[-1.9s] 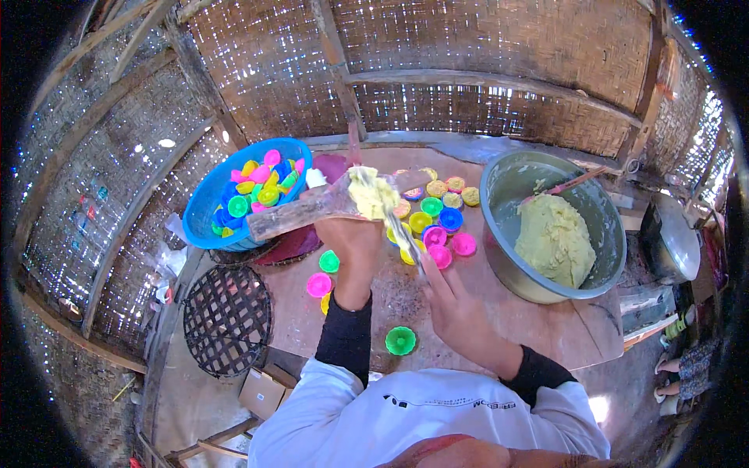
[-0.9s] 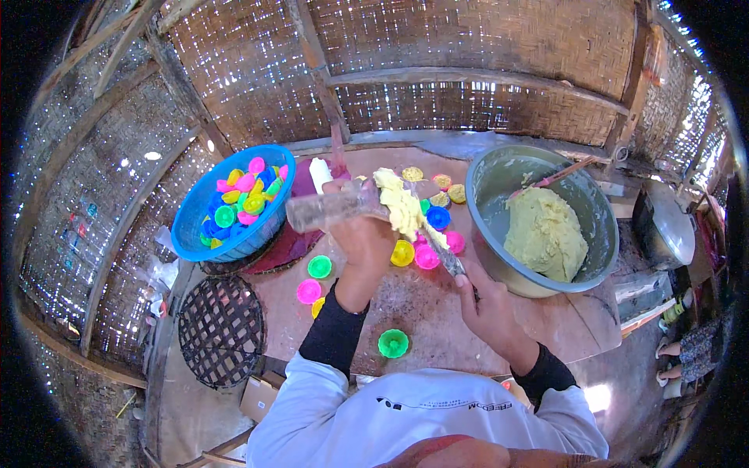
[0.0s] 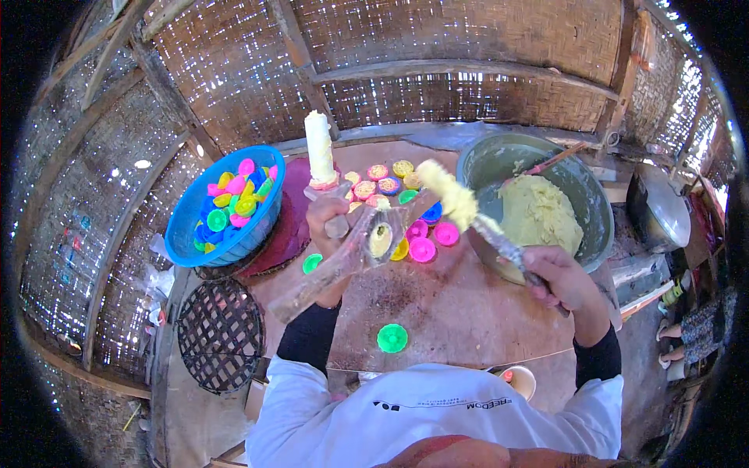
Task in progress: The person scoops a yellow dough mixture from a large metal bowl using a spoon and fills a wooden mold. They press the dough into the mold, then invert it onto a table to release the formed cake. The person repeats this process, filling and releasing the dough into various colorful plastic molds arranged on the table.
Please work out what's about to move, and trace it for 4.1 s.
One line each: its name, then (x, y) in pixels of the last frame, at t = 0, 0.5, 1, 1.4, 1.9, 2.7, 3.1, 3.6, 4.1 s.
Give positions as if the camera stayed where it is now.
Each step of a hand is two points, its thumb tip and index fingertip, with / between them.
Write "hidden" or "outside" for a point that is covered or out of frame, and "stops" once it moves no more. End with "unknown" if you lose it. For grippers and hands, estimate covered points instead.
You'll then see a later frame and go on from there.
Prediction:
wooden dough press with brass barrel: (377, 239) (375, 273) (286, 245) (341, 275) (389, 325) (442, 249) (408, 274) (378, 289) (370, 297)
wooden handle with white plunger: (325, 185) (331, 191) (396, 273) (467, 249) (426, 306) (474, 242) (437, 260) (393, 268) (389, 281)
long dough knife: (491, 234) (544, 212) (571, 239) stops
green plastic mold: (392, 338) (392, 338) (392, 338) (392, 338) (394, 339) (397, 340) (378, 301) (364, 305) (364, 305)
left hand: (370, 211)/(337, 207) (375, 241)/(360, 245) (306, 252)/(309, 236) (360, 275)/(348, 259) (412, 337)/(394, 309) (405, 357)/(398, 319) (378, 294)/(358, 256) (295, 238)/(310, 235) (304, 255)/(310, 263)
right hand: (530, 252)/(510, 260) (572, 234)/(561, 241) (428, 253)/(369, 283) (469, 251)/(449, 241) (421, 341)/(429, 263) (486, 279)/(472, 273) (454, 290)/(447, 287) (417, 257)/(422, 294) (405, 277)/(429, 305)

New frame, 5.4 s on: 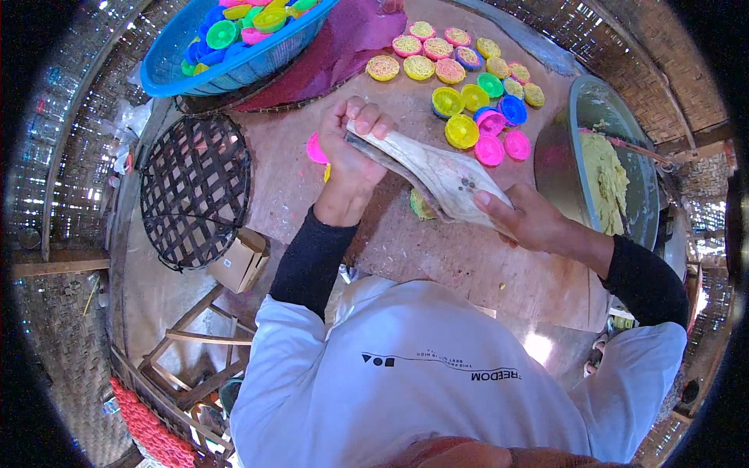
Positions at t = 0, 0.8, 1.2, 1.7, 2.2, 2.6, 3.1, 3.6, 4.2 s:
wooden dough press with brass barrel: (427, 197) (447, 183) (460, 164) (368, 162) (233, 183) (235, 190) (232, 172) (279, 194) (425, 147)
wooden handle with white plunger: (456, 183) (479, 173) (494, 156) (382, 116) (232, 148) (234, 156) (228, 137) (300, 157) (497, 194)
green plastic mold: (421, 204) (432, 202) (431, 200) (431, 200) (428, 198) (405, 87) stops
green plastic mold: (344, 113) (344, 113) (344, 113) (344, 113) (344, 113) (344, 113) (344, 124) (440, 217) (467, 234)
left hand: (339, 99)/(346, 118) (405, 200)/(412, 198) (402, 199)/(409, 184) (408, 154)/(392, 111) (277, 171)/(254, 151) (273, 173)/(244, 153) (269, 156)/(249, 140) (321, 176)/(307, 151) (534, 207)/(550, 153)
right hand: (477, 194)/(488, 222) (506, 189)/(491, 203) (518, 176)/(500, 159) (467, 196)/(449, 179) (432, 217)/(423, 152) (404, 105)/(403, 53) (357, 139)/(343, 100) (445, 223)/(444, 181) (629, 150)/(605, 118)

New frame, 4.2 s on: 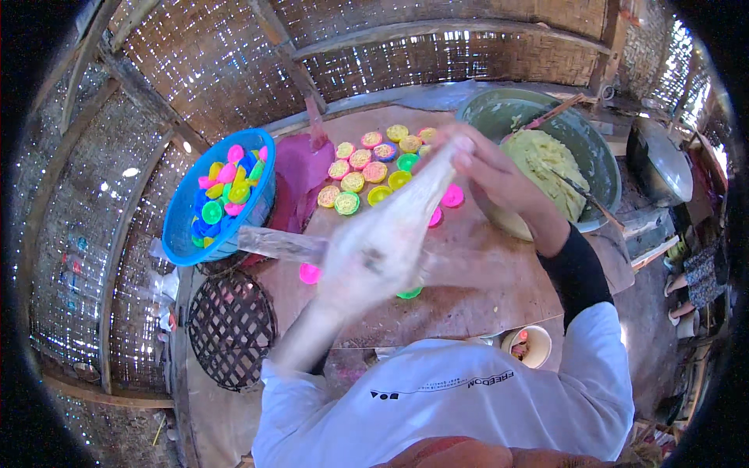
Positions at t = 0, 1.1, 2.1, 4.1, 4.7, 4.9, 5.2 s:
wooden dough press with brass barrel: (322, 252) (378, 287) (297, 264) (303, 236) (340, 241) (338, 247) (309, 252)
wooden handle with white plunger: (377, 253) (544, 206) (388, 225) (327, 175) (364, 180) (350, 185) (316, 194)
thin bamboo stick: hidden hidden hidden (590, 254) (590, 254) (586, 244) (606, 235)
left hand: (414, 244)/(407, 204) (395, 269)/(401, 251) (351, 266)/(327, 249) (324, 204)/(293, 199) (344, 197)/(321, 195) (335, 203)/(313, 205) (307, 205)/(287, 211)
right hand: (450, 154)/(430, 148) (612, 156)/(623, 135) (527, 186)/(523, 170) (605, 259)/(606, 260) (584, 247)/(587, 241) (582, 251)/(583, 247) (602, 247)/(600, 250)

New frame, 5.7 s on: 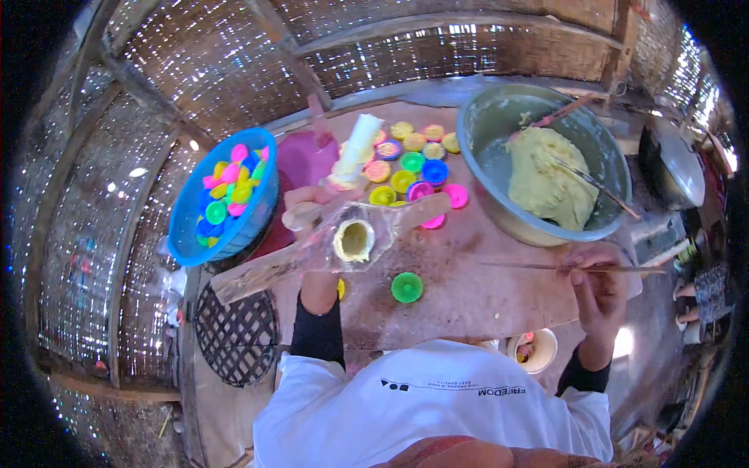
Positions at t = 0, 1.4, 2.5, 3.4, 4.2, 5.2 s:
wooden dough press with brass barrel: (353, 240) (331, 259) (327, 262) (329, 258) (327, 261) (321, 261)
wooden handle with white plunger: (343, 184) (349, 204) (342, 206) (342, 201) (331, 207) (335, 207)
thin bamboo stick: (571, 268) (387, 276) (377, 278) (382, 266) (401, 279) (373, 278)
left hand: (348, 204)/(321, 201) (339, 224)/(336, 223) (321, 226)/(311, 218) (332, 216)/(306, 214) (324, 221)/(304, 219) (330, 224)/(323, 221)
right hand: (575, 274)/(585, 265) (370, 275)/(360, 261) (363, 275)/(352, 261) (361, 266)/(354, 253) (371, 278)/(369, 268) (357, 276)/(351, 264)

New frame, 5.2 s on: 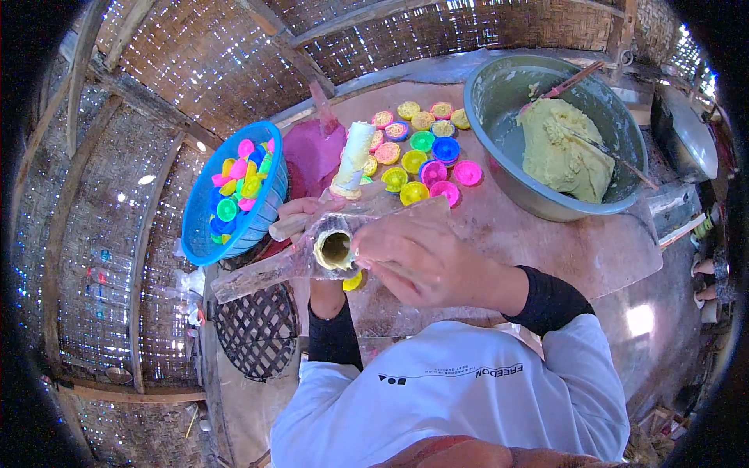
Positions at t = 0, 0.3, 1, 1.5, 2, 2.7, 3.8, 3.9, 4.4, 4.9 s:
thin bamboo stick: (384, 264) (407, 282) (389, 270) (389, 273) (387, 272) (389, 259) (388, 262) (390, 262) (387, 256) (384, 263)
left hand: (341, 210)/(334, 207) (336, 217)/(333, 210) (335, 207)/(322, 209) (317, 222)/(313, 212) (333, 208)/(312, 212) (332, 212)/(311, 214) (323, 224)/(323, 206) (320, 226)/(324, 208) (336, 215)/(333, 203) (343, 215)/(339, 207)

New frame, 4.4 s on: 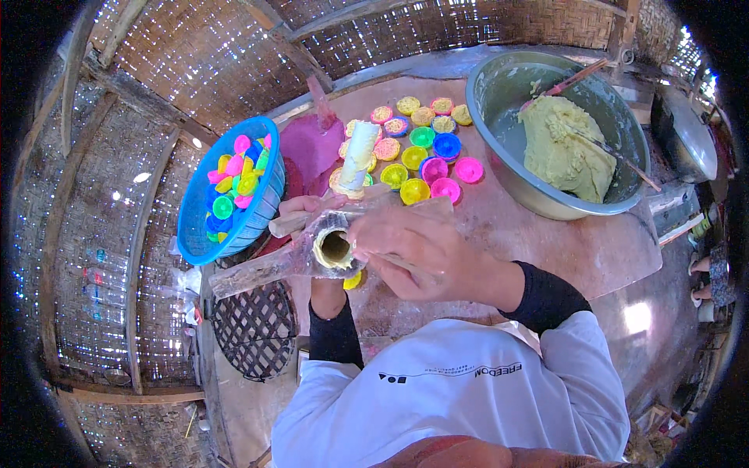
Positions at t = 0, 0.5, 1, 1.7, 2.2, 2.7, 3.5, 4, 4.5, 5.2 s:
thin bamboo stick: (392, 259) (389, 266) (392, 260) (392, 271) (395, 258) (398, 254) (397, 250) (392, 266) (420, 267) (531, 237)
left hand: (336, 213)/(332, 200) (343, 213)/(338, 204) (336, 215)/(330, 207) (340, 211)/(336, 209) (344, 210)/(339, 203) (348, 211)/(344, 201) (347, 211)/(342, 200) (341, 201)/(327, 193) (345, 207)/(334, 189) (317, 217)/(306, 206)
right hand: (367, 257)/(359, 243) (365, 259)/(353, 246) (368, 257)/(363, 244) (367, 259)/(362, 250) (366, 259)/(363, 244) (368, 248)/(366, 237) (370, 248)/(367, 233) (370, 253)/(364, 245) (394, 261)/(395, 257) (573, 234)/(581, 221)

